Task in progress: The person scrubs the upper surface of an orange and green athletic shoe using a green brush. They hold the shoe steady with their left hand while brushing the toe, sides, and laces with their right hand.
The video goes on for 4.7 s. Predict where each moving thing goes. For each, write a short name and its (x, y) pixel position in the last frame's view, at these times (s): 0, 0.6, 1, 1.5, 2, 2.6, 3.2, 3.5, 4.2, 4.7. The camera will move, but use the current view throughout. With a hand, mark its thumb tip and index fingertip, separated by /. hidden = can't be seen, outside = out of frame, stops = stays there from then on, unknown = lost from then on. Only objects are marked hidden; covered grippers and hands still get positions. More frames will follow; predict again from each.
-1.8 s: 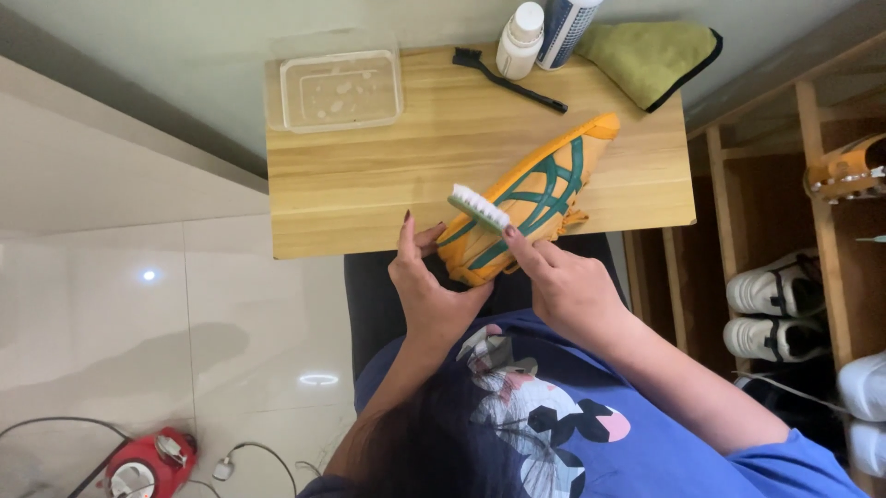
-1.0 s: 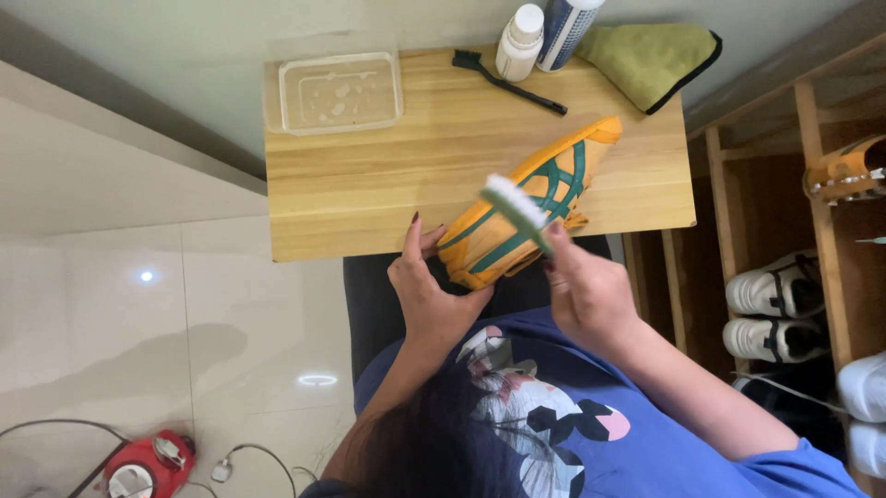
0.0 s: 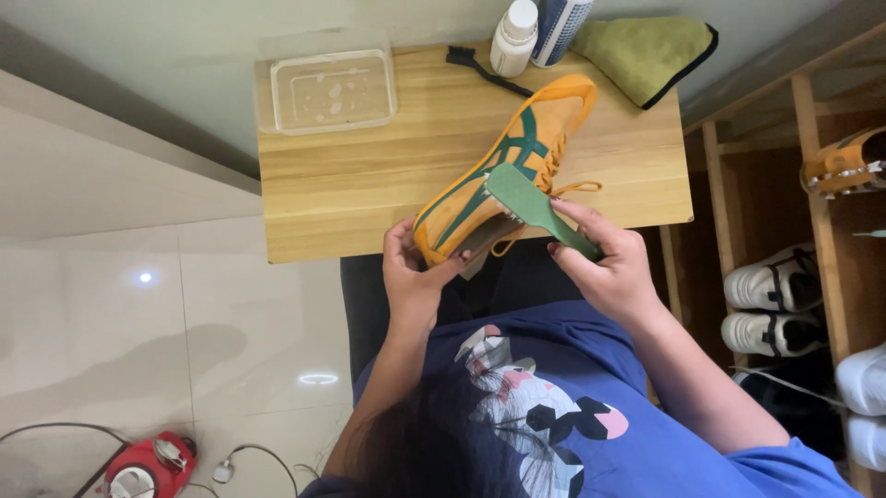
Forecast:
orange and green athletic shoe: (508, 173) (516, 182) (521, 188) (521, 189) (521, 193) (523, 192) (523, 192) (519, 191) (513, 190) (499, 194)
green brush with white bristles: (537, 210) (504, 236) (523, 234) (543, 206) (544, 211) (529, 228) (564, 186) (609, 154) (628, 133) (630, 136)
left hand: (469, 253)/(417, 219) (477, 263)/(431, 218) (473, 266)/(442, 223) (477, 269)/(450, 228) (474, 266)/(458, 231) (472, 265)/(457, 228) (472, 265)/(458, 230) (468, 265)/(455, 228) (464, 267)/(439, 221) (441, 269)/(401, 212)
right hand: (554, 247)/(550, 203) (524, 258)/(518, 236) (545, 257)/(535, 241) (562, 237)/(551, 219) (562, 237)/(555, 228) (551, 258)/(540, 234) (585, 217)/(577, 191) (621, 183)/(622, 158) (634, 159)/(642, 135) (629, 160)/(640, 138)

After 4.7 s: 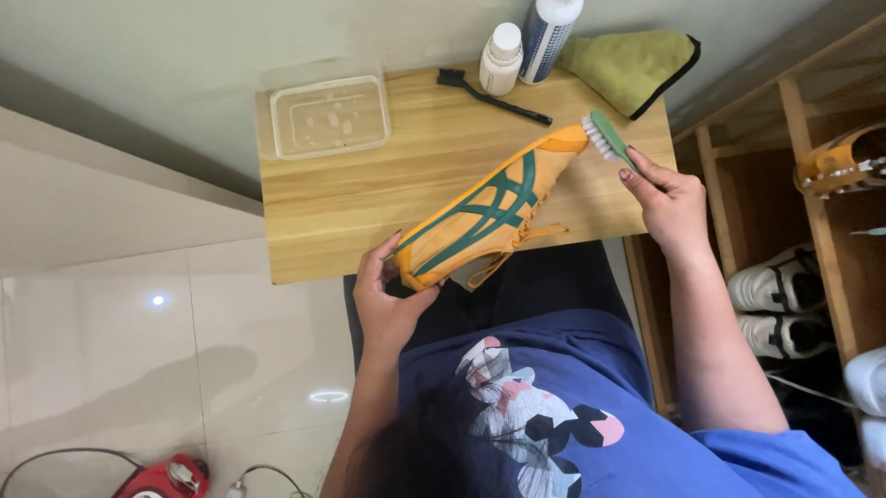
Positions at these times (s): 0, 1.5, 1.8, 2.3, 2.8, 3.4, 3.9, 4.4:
orange and green athletic shoe: (491, 210) (484, 208) (484, 209) (485, 209) (484, 203) (482, 193) (490, 183) (487, 185)
green brush with white bristles: (617, 148) (608, 151) (612, 149) (610, 147) (596, 149) (570, 151) (580, 147) (560, 166)
left hand: (439, 285)/(397, 232) (438, 283)/(392, 231) (438, 285)/(392, 235) (437, 285)/(391, 234) (427, 281)/(392, 238) (417, 268)/(391, 229) (432, 260)/(396, 216) (423, 257)/(397, 221)
right hand: (618, 171)/(627, 149) (611, 175)/(618, 153) (616, 173)/(623, 151) (616, 172)/(622, 151) (603, 171)/(607, 149) (575, 178)/(576, 155) (588, 177)/(586, 151) (570, 193)/(569, 169)

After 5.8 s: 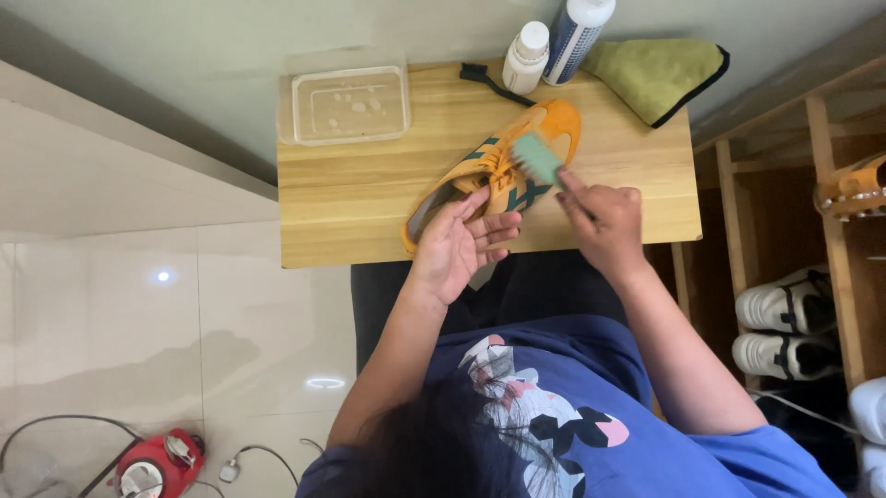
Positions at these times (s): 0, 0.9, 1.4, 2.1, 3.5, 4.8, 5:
orange and green athletic shoe: (496, 176) (503, 177) (504, 177) (494, 185) (484, 190) stops
green brush with white bristles: (551, 172) (577, 164) (549, 194) (559, 188) (541, 199) (578, 142) (553, 157)
left hand: (465, 200)/(491, 189) (508, 198)/(496, 209) (502, 194)/(492, 207) (489, 205)/(481, 218) (474, 212)/(469, 221) stops
right hand: (557, 197)/(557, 176) (582, 193)/(584, 169) (556, 217)/(555, 197) (565, 212)/(564, 191) (553, 224)/(550, 203) (584, 169)/(582, 149) (562, 186)/(559, 163)

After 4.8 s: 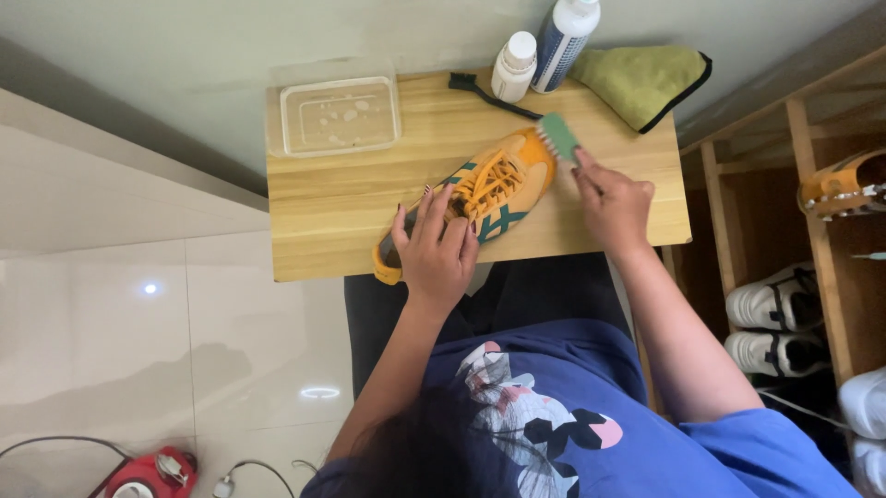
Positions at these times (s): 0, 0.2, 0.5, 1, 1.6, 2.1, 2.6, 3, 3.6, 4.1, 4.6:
green brush with white bristles: (568, 148) (544, 164) (546, 162) (562, 145) (581, 155) (570, 162) (539, 162) (568, 146) (578, 156) (554, 173) (573, 154)
left hand: (468, 224)/(463, 230) (467, 225)/(464, 230) (468, 224)/(464, 232) (469, 225)/(464, 233) (468, 225)/(465, 232) (468, 225)/(465, 230) (469, 227)/(466, 234) (469, 225)/(465, 232) (468, 224)/(465, 234) (469, 241)/(465, 252) (465, 239)/(463, 252)
right hand: (575, 175)/(572, 155) (553, 192)/(550, 170) (556, 190)/(554, 169) (571, 172)/(567, 149) (585, 184)/(585, 160) (579, 193)/(576, 179) (555, 187)/(547, 173) (575, 171)/(571, 154) (585, 182)/(583, 160) (560, 198)/(559, 175) (580, 181)/(577, 163)

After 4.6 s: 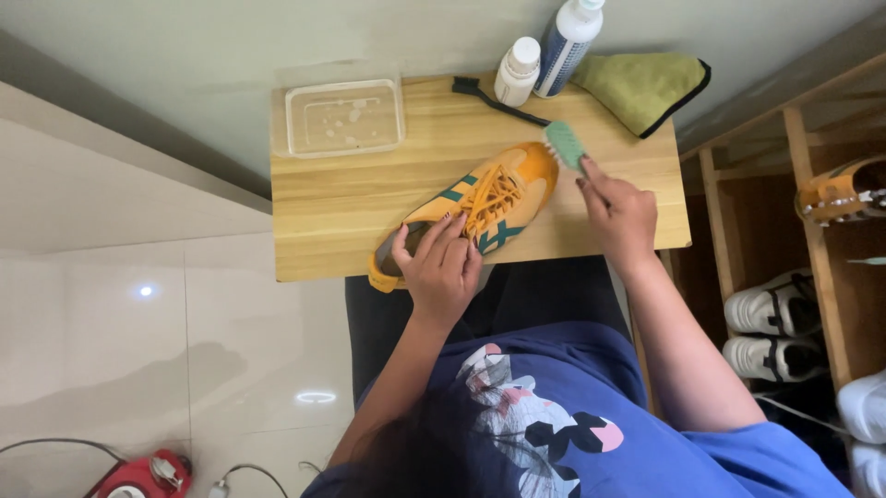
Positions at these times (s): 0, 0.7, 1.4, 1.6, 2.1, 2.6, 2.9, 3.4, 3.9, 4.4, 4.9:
orange and green athletic shoe: (469, 213) (460, 227) (454, 223) stops
green brush with white bristles: (576, 158) (468, 113) (380, 128) (374, 133) (401, 128) (401, 124) (402, 126) (404, 122) (399, 117) (396, 120) (401, 127)
right hand: (582, 184)/(579, 167) (487, 135)/(472, 111) (390, 133)/(392, 131) (387, 134)/(384, 130) (423, 124)/(404, 105) (420, 127)/(402, 100) (422, 129)/(407, 103) (432, 133)/(410, 105) (426, 130)/(395, 101) (424, 134)/(393, 103) (425, 143)/(395, 113)

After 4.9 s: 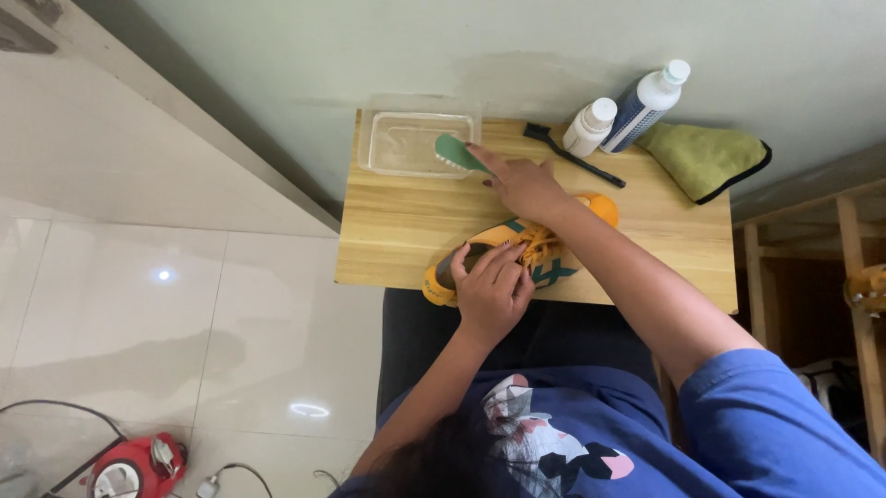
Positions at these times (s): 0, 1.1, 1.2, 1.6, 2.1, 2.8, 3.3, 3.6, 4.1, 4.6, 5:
orange and green athletic shoe: (521, 250) (533, 246) (532, 247) (536, 246) stops
green brush with white bristles: (472, 159) (641, 252) (634, 247) (597, 240) (610, 221) (622, 215) (605, 239) (605, 247) (625, 241) (632, 243) (601, 262)
right hand: (492, 177)/(469, 145) (643, 285)/(651, 252) (632, 281)/(642, 250) (603, 269)/(600, 248) (616, 254)/(610, 234) (627, 248)/(622, 241) (614, 268)/(609, 248) (614, 276)/(609, 256) (628, 273)/(627, 251) (637, 273)/(636, 250) (607, 290)/(604, 272)

